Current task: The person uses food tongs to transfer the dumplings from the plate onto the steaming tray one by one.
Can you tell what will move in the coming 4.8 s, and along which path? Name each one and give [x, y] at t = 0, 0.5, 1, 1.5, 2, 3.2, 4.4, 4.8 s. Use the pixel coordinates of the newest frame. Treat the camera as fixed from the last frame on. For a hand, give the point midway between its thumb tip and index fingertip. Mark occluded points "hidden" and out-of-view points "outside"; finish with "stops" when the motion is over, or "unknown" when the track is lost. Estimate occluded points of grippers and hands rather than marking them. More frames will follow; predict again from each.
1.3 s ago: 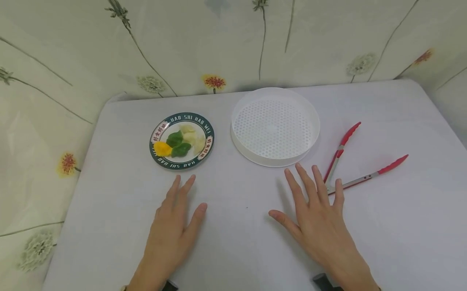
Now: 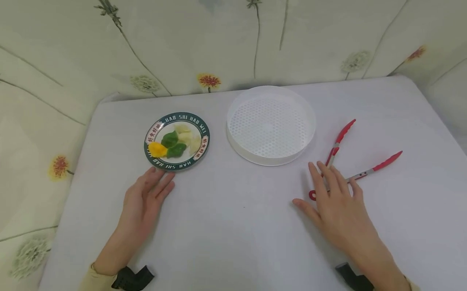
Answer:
red-tipped metal tongs: [346, 165] [346, 165] [346, 165] [352, 167] [356, 170] [349, 173] [354, 173] [359, 173]
right hand: [309, 184] [318, 185] [318, 182] [325, 180] [335, 182] [346, 176] [361, 176] [366, 175]

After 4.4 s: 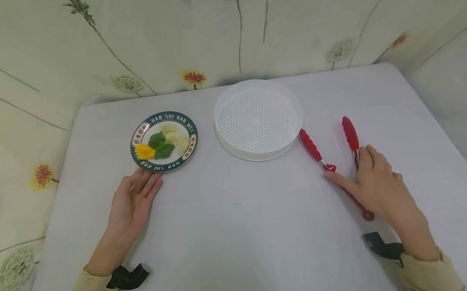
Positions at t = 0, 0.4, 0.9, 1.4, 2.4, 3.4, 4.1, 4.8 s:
red-tipped metal tongs: [342, 163] [347, 163] [346, 164] [346, 164] [359, 149] [314, 148] [277, 149] [243, 155]
right hand: [349, 165] [354, 164] [349, 165] [349, 169] [361, 151] [320, 148] [282, 150] [250, 158]

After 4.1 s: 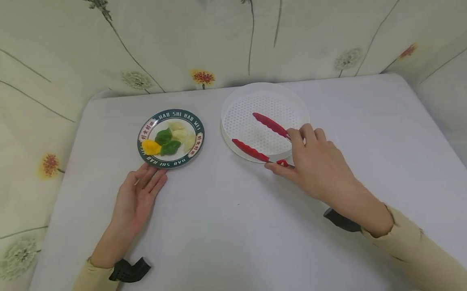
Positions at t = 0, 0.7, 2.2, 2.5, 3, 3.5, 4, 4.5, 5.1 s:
red-tipped metal tongs: [283, 151] [249, 156] [216, 151] [216, 149] [218, 150] [220, 149] [220, 147] [247, 128] [266, 132]
white dumpling: [188, 141] [188, 141] [188, 141] [188, 141] [190, 141] [199, 143] [200, 141] [225, 119] [247, 122]
right hand: [289, 153] [255, 159] [224, 154] [223, 153] [225, 153] [227, 152] [226, 149] [251, 134] [271, 136]

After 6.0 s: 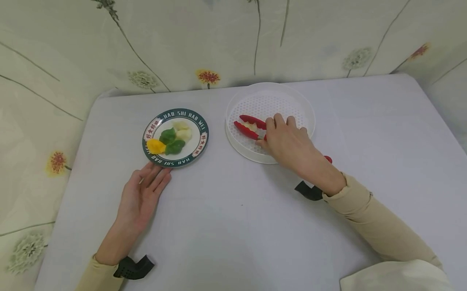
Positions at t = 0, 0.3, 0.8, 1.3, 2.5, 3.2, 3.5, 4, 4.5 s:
red-tipped metal tongs: [270, 135] [270, 134] [271, 131] [265, 130] [224, 152] [209, 154] [208, 155] [204, 154] [204, 156]
right hand: [275, 140] [275, 138] [276, 137] [272, 137] [231, 155] [215, 155] [213, 154] [210, 155] [209, 156]

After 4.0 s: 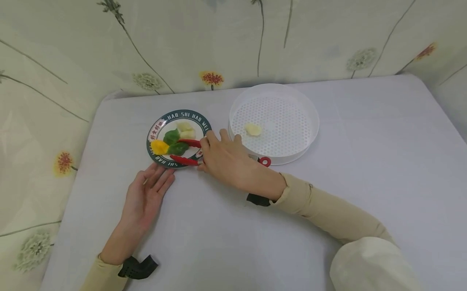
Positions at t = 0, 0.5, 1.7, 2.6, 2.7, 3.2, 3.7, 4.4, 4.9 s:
red-tipped metal tongs: [207, 155] [207, 157] [215, 151] [245, 137] [248, 136] [261, 130] [261, 132] [246, 148] [246, 150]
green dumpling: [178, 149] [178, 149] [183, 145] [210, 127] [214, 125] [220, 143] stops
right hand: [213, 156] [212, 157] [219, 153] [250, 140] [253, 139] [267, 134] [267, 137] [252, 152] [252, 150]

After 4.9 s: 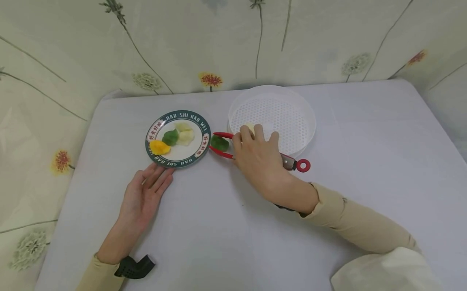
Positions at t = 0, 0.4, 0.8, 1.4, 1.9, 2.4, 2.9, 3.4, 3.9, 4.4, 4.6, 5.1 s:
red-tipped metal tongs: [244, 150] [243, 152] [245, 152] [249, 147] [266, 130] [279, 120] [280, 121] [279, 119] [263, 125] [235, 140] [226, 142] [215, 143]
green dumpling: [219, 144] [221, 145] [220, 145] [223, 140] [236, 119] [251, 110] [253, 112] stops
right hand: [250, 150] [254, 154] [254, 153] [255, 149] [272, 135] [283, 125] [283, 124] [284, 124] [269, 130] [241, 143] [233, 144] [222, 144]

